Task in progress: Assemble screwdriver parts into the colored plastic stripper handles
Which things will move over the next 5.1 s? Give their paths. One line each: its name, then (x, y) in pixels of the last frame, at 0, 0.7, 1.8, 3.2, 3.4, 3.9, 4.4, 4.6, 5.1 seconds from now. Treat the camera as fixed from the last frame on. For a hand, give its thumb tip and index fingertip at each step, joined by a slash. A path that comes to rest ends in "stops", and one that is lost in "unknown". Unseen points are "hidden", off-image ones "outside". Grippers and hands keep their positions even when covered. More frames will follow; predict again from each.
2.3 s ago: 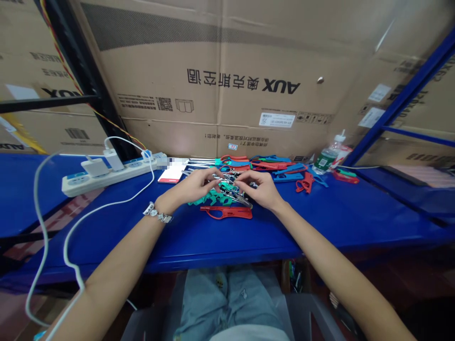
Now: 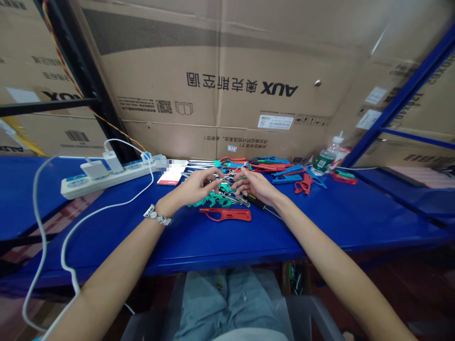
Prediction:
metal shaft assembly with green piece: (225, 175) (225, 177) (229, 178) (229, 177) (229, 177) (228, 177) (227, 187) stops
left hand: (223, 181)/(224, 182) (222, 179)/(222, 180) (228, 189)/(229, 189) (229, 182)/(226, 185) (228, 182)/(225, 185) (226, 184)/(224, 185) (227, 188)/(226, 190) (226, 187)/(224, 192) (226, 194)/(226, 196)
right hand: (236, 167)/(235, 180) (233, 191)/(234, 190) (240, 164)/(242, 167) (235, 174)/(242, 181) (237, 172)/(239, 171) (235, 177)/(234, 173) (234, 189)/(234, 187) (232, 189)/(232, 189) (231, 191)/(233, 195)

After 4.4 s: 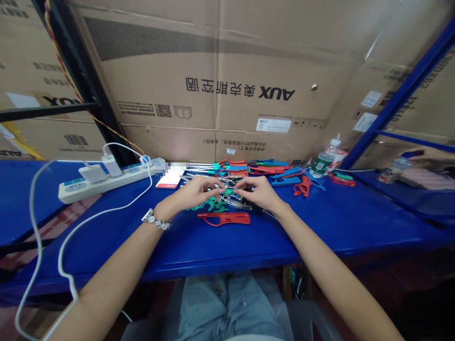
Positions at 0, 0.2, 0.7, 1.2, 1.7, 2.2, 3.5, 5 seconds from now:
metal shaft assembly with green piece: (227, 190) (226, 191) (226, 193) (226, 191) (226, 191) (225, 185) (219, 202) (215, 210)
left hand: (226, 191)/(225, 194) (225, 190)/(224, 196) (226, 198)/(226, 199) (226, 196)/(226, 199) (225, 195)/(226, 196) (224, 186)/(221, 190) (215, 204)/(214, 208) (224, 222)/(223, 221)
right hand: (233, 192)/(233, 190) (231, 192)/(232, 192) (231, 195)/(233, 199) (228, 189)/(234, 199) (230, 190)/(230, 193) (246, 191)/(237, 185) (240, 203)/(230, 203) (230, 211)/(232, 217)

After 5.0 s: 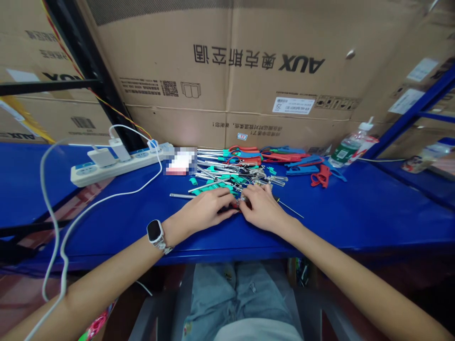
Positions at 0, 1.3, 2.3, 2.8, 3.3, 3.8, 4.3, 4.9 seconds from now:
left hand: (236, 211)/(234, 210) (233, 211)/(234, 213) (237, 216)/(234, 217) (238, 215)/(233, 219) (238, 215)/(233, 217) (238, 212)/(239, 195) (232, 198)/(237, 200) (231, 198)/(230, 201)
right hand: (241, 200)/(244, 206) (238, 207)/(238, 207) (241, 205)/(238, 205) (245, 206)/(243, 204) (249, 210)/(242, 207) (252, 212)/(241, 201) (252, 207)/(242, 198) (252, 207)/(242, 197)

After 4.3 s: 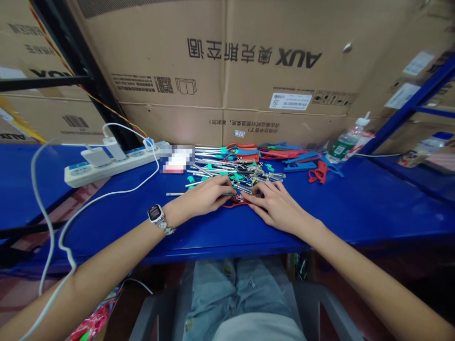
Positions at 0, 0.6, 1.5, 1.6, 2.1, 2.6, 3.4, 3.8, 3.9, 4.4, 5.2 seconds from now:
red plastic handle shell: (237, 202) (235, 201) (236, 202) (233, 201) (228, 201) (228, 201) (230, 203) (231, 202) (232, 201) (232, 199) (229, 197)
left hand: (230, 196)/(235, 197) (229, 195)/(228, 198) (227, 197)/(225, 200) (228, 198)/(226, 200) (222, 200)/(222, 200) (223, 198)/(221, 202) (223, 201)/(222, 202) (226, 195)/(225, 199) stops
right hand: (251, 204)/(240, 195) (251, 204)/(240, 194) (243, 202)/(238, 193) (237, 199)/(233, 192) (234, 198)/(233, 199) (233, 198)/(234, 199) (236, 199)/(238, 203) (238, 198)/(238, 201) (238, 197)/(238, 201) (239, 194)/(239, 199) (234, 194)/(236, 198)

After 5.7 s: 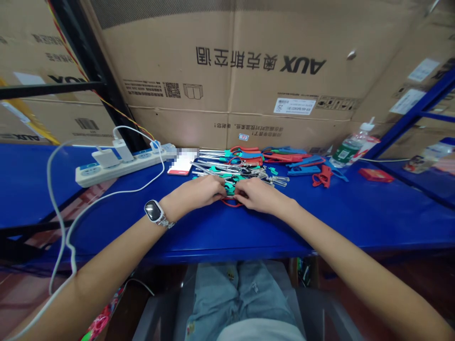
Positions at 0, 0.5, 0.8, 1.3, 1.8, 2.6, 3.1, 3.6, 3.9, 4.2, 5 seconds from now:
left hand: (222, 195)/(225, 201) (223, 194)/(221, 200) (225, 196)/(224, 201) (225, 197)/(221, 201) (225, 197)/(224, 200) (225, 197)/(225, 201) (218, 203)/(221, 206) (232, 204)/(228, 201) (227, 200)/(226, 201) stops

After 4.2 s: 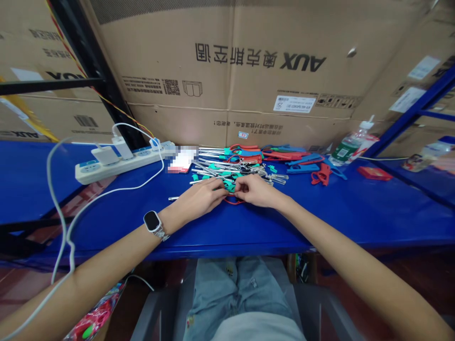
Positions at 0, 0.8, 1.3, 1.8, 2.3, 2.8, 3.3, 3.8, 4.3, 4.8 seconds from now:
metal shaft assembly with green piece: (230, 189) (228, 189) (226, 191) (224, 191) (225, 190) (223, 189) (216, 190) (218, 190) stops
left hand: (226, 196)/(228, 196) (224, 197)/(227, 199) (215, 196)/(224, 190) (212, 193)/(215, 196) (218, 193)/(225, 194) (218, 194)/(221, 193) (218, 193)/(221, 192) (216, 192)/(221, 189) (217, 190)/(218, 192) (221, 194)/(222, 196)
right hand: (238, 194)/(238, 196) (237, 193)/(237, 195) (237, 193)/(236, 197) (237, 194)/(237, 198) (237, 194)/(237, 198) (234, 195)/(231, 194) (223, 192)/(225, 192) (222, 195)/(224, 196) stops

